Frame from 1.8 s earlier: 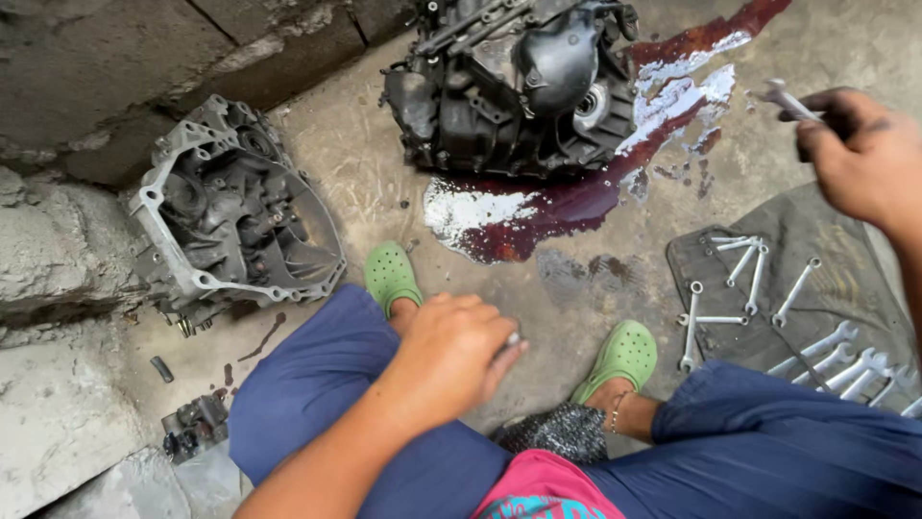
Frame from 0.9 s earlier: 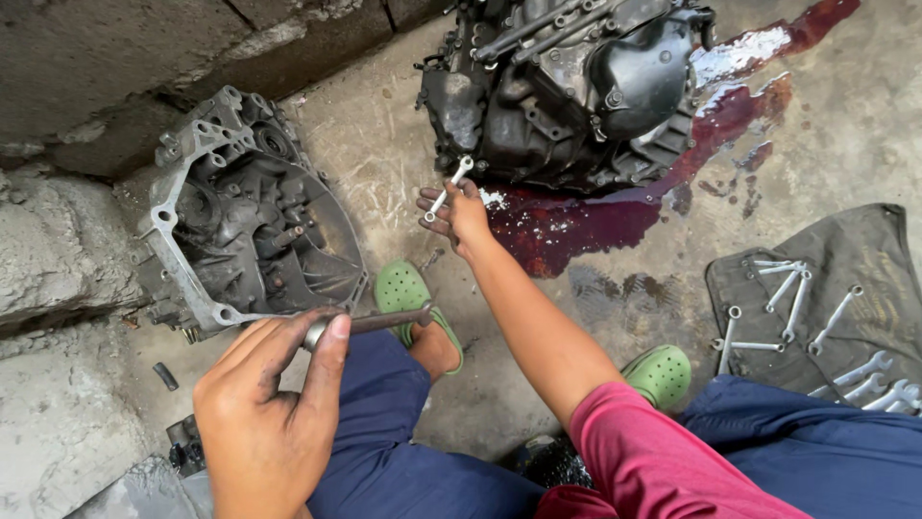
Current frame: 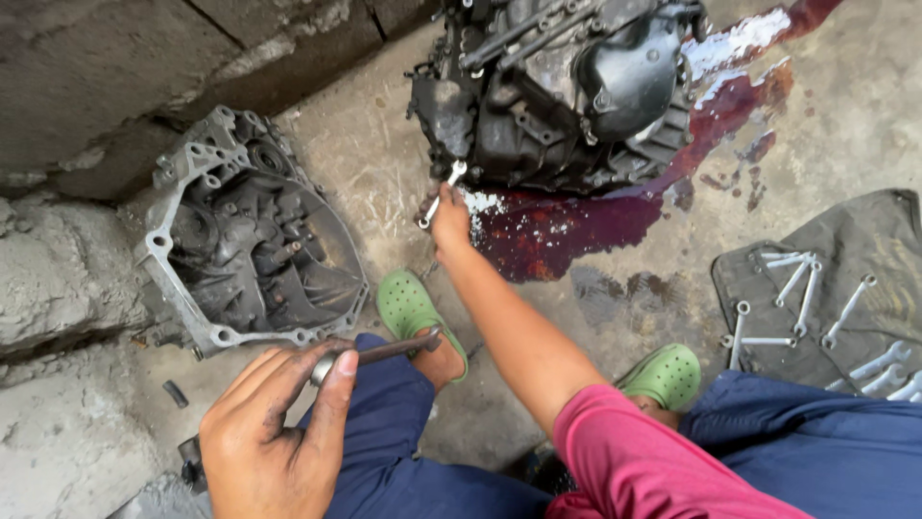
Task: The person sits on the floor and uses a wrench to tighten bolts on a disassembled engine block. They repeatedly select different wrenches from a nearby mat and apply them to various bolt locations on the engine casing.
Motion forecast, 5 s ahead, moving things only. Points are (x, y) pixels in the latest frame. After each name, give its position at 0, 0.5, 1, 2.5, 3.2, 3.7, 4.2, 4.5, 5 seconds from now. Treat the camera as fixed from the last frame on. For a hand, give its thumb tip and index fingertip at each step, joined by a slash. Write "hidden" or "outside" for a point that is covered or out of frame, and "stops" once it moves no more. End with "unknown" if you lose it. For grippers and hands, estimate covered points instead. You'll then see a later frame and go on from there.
dark metal transmission casing with black cover: (555, 89) (555, 89) (555, 89) (555, 89) (555, 89) (563, 71) (566, 86) (550, 140) (593, 172)
bright silver combination wrench: (442, 195) (446, 190) (452, 185) (694, 299) (780, 341) stops
small steel combination wrench: (379, 353) (400, 355) (390, 377) (701, 302) (692, 183) (681, 52) (679, 55) (685, 94) (785, 117)
left hand: (349, 359)/(339, 343) (369, 362)/(359, 346) (357, 383)/(344, 367) (705, 289)/(682, 294) (451, 152)/(450, 168) (467, 56)/(452, 59) (461, 91)/(440, 93) (466, 195)/(447, 199) (555, 285)/(539, 281)
right hand: (445, 184)/(432, 193) (459, 176)/(435, 200) (459, 175)/(432, 199) (728, 293)/(711, 293) (803, 221)/(839, 225) (630, 50)/(668, 43) (636, 74)/(672, 65) (640, 120)/(682, 84) (750, 130)/(784, 124)

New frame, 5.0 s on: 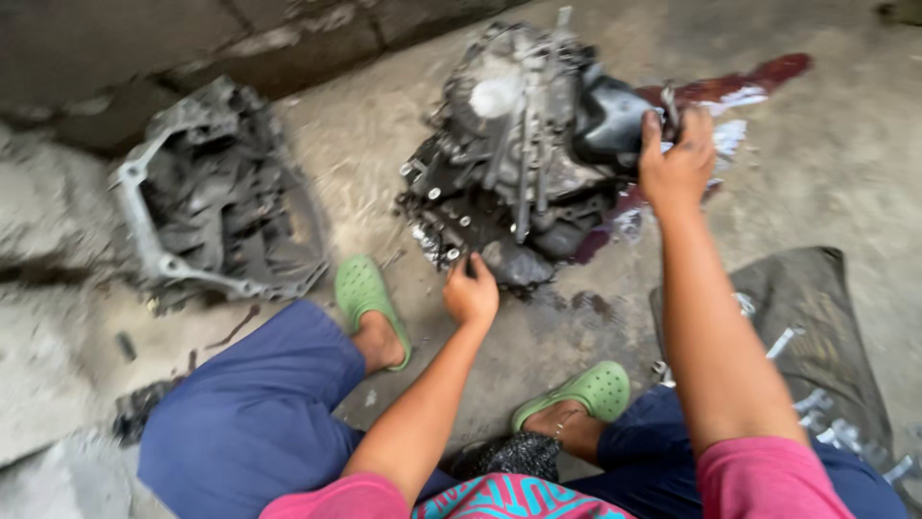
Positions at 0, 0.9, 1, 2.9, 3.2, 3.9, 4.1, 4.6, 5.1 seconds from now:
dark metal transmission casing with black cover: (526, 156) (539, 158) (539, 158) (539, 158) (557, 149) (558, 151) (555, 152) (548, 153) (547, 152)
small steel combination wrench: (671, 112) (584, 293) (586, 292) hidden hidden (708, 74) (706, 75) (699, 77) (697, 84)
left hand: (472, 244)/(463, 244) (503, 223)/(479, 226) (507, 223)/(481, 224) (476, 194)/(452, 202) (492, 85)/(452, 90) (499, 102)/(468, 97) (495, 105)/(465, 102) (488, 104)/(455, 103) (484, 105)/(453, 104)
right hand: (643, 120)/(672, 120) (586, 281)/(573, 294) (587, 283)/(575, 297) (700, 211)/(697, 209) (718, 37)/(695, 42) (681, 72)/(666, 73) (680, 75)/(664, 73) (674, 75)/(661, 80) (671, 77)/(658, 93)

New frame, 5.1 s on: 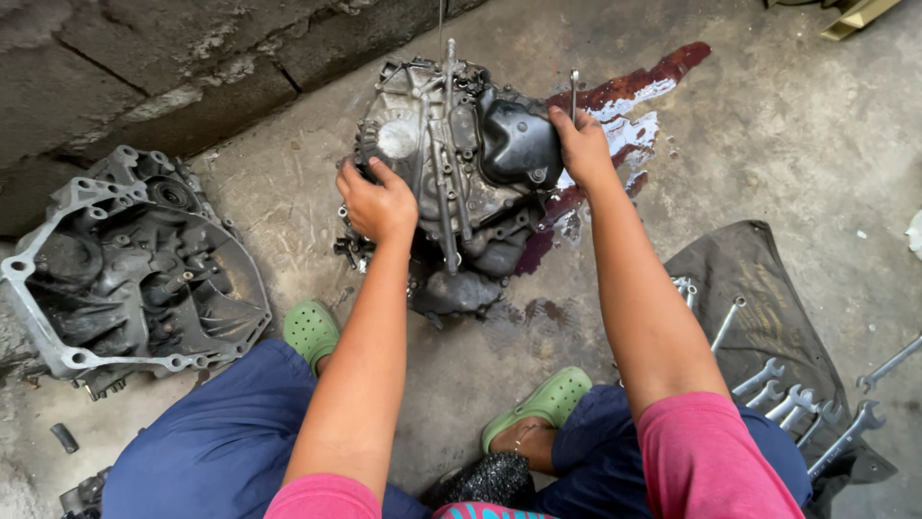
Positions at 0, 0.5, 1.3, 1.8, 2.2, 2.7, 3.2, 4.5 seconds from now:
small steel combination wrench: (573, 101) (575, 100) (572, 102) hidden hidden hidden hidden (557, 203)
left hand: (370, 149)/(342, 151) (367, 151)/(340, 152) (364, 147)/(336, 148) (291, 148)/(326, 145) (342, 128)/(345, 117) (354, 110)/(350, 116) (350, 126)/(353, 119) (381, 185)/(371, 182)
right hand: (547, 98)/(542, 112) (551, 97)/(539, 110) (548, 96)/(536, 109) (579, 121)/(575, 133) (562, 176)/(558, 177) (551, 123)/(558, 136) (584, 121)/(567, 130) (564, 212)/(557, 231)

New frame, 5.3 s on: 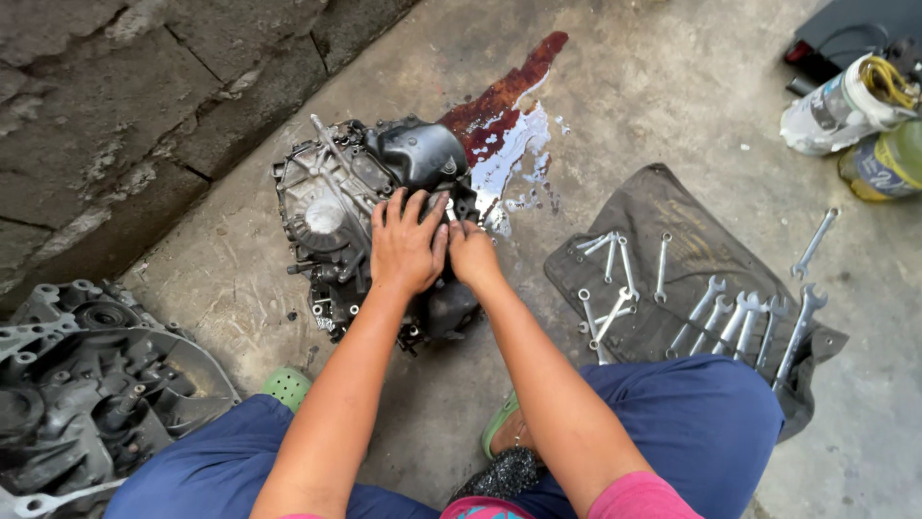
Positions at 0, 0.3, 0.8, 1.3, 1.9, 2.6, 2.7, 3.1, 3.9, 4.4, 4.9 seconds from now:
small steel combination wrench: (452, 216) (457, 214) (482, 205) (463, 178) (462, 177) (458, 173) (459, 174) (460, 172) (477, 180) (475, 176) (481, 182)
left hand: (443, 228)/(443, 194) (446, 229)/(443, 198) (438, 214)/(427, 173) (454, 195)/(450, 155) (454, 200)/(448, 159) (454, 182)/(452, 154) (454, 184)/(451, 156) (453, 183)/(450, 155) (458, 178)/(448, 148) (466, 180)/(461, 152) (479, 190)/(464, 157)
right hand: (453, 215)/(452, 222) (460, 215)/(464, 224) (482, 196)/(486, 205) (469, 185)/(466, 203) (460, 188)/(471, 188) (465, 196)/(465, 169) (464, 198)/(465, 171) (469, 196)/(468, 166) (479, 186)/(482, 180) (473, 179)/(476, 172) (491, 181)/(493, 188)

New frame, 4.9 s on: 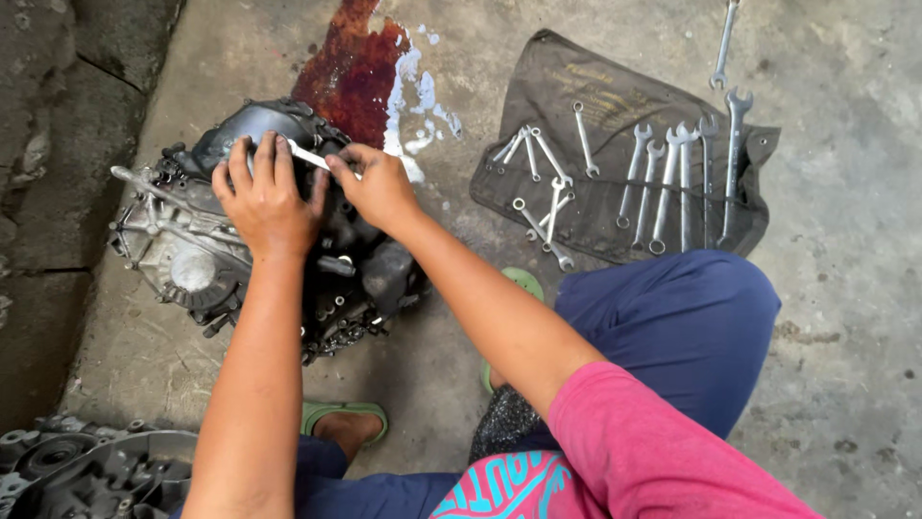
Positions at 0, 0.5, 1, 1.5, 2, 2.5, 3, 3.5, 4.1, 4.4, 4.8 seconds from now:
dark metal transmission casing with black cover: (267, 231) (263, 227) (257, 215) (266, 223) (272, 236) stops
small steel combination wrench: (317, 160) (341, 168) (348, 165) (343, 159) (339, 171) (361, 177) (291, 172) (287, 161) (305, 174) (304, 168) (297, 165)
silver combination wrench: (550, 156) (550, 156) (550, 156) (546, 142) (455, 149) (422, 100) (330, 117) (312, 113) (393, 139) (409, 230) (375, 228)
left hand: (321, 170)/(283, 141) (344, 175)/(320, 147) (350, 168)/(327, 144) (344, 164)/(315, 130) (335, 172)/(302, 135) (362, 187)/(350, 190) (296, 176)/(324, 177) (289, 155)/(317, 164) (299, 156)/(343, 173) (293, 146)/(322, 172) (288, 148)/(313, 169)
right hand: (326, 155)/(337, 158) (461, 168)/(467, 176) (582, 150)/(585, 157) (542, 148)/(554, 140) (436, 148)/(426, 158) (364, 132)/(369, 140) (298, 162)/(301, 158) (295, 155)/(312, 161) (370, 141)/(359, 166) (394, 246)/(384, 264) (356, 262)/(355, 282)

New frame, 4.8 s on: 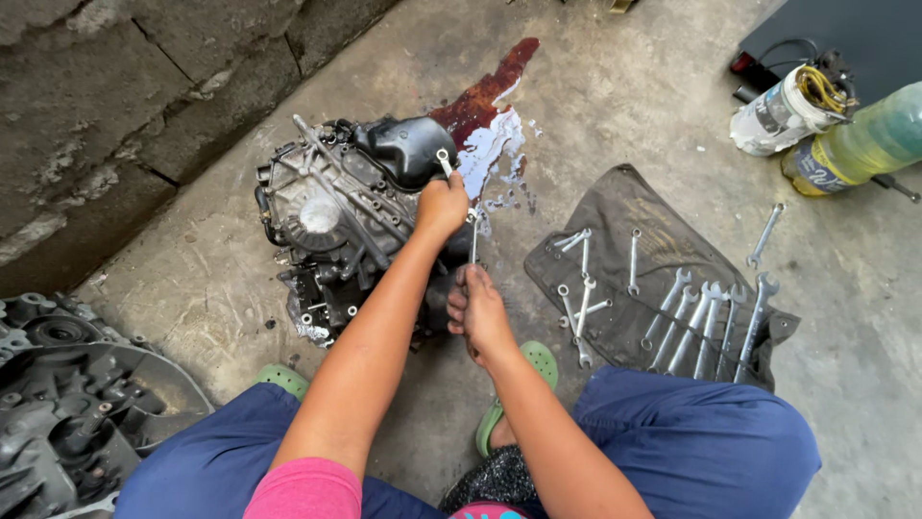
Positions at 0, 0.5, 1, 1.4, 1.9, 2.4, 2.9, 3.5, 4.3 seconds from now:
dark metal transmission casing with black cover: (369, 228) (369, 228) (369, 228) (369, 228) (370, 218) (375, 210) (385, 209) (368, 225) (368, 225)
small steel combination wrench: (452, 176) (450, 176) (450, 175) (458, 179) (463, 191) (490, 167) (496, 155) (452, 183) (434, 187)
silver combination wrench: (473, 252) (472, 245) (479, 251) (484, 250) (484, 243) (540, 188) (554, 136) (466, 177) (447, 178)
left hand: (458, 161)/(458, 185) (459, 164)/(458, 191) (446, 158)/(467, 179) (453, 174)/(440, 172) (482, 187)/(449, 158) (497, 167)/(454, 154) (489, 156)/(468, 152) (420, 170)/(424, 134) (419, 183)/(419, 127)
right hand: (470, 267)/(461, 282) (462, 261)/(471, 260) (479, 239)/(483, 268) (481, 233)/(485, 264) (480, 228)/(489, 262) (535, 185)/(553, 221) (541, 150)/(550, 172) (456, 191)/(451, 207) (432, 185)/(428, 200)

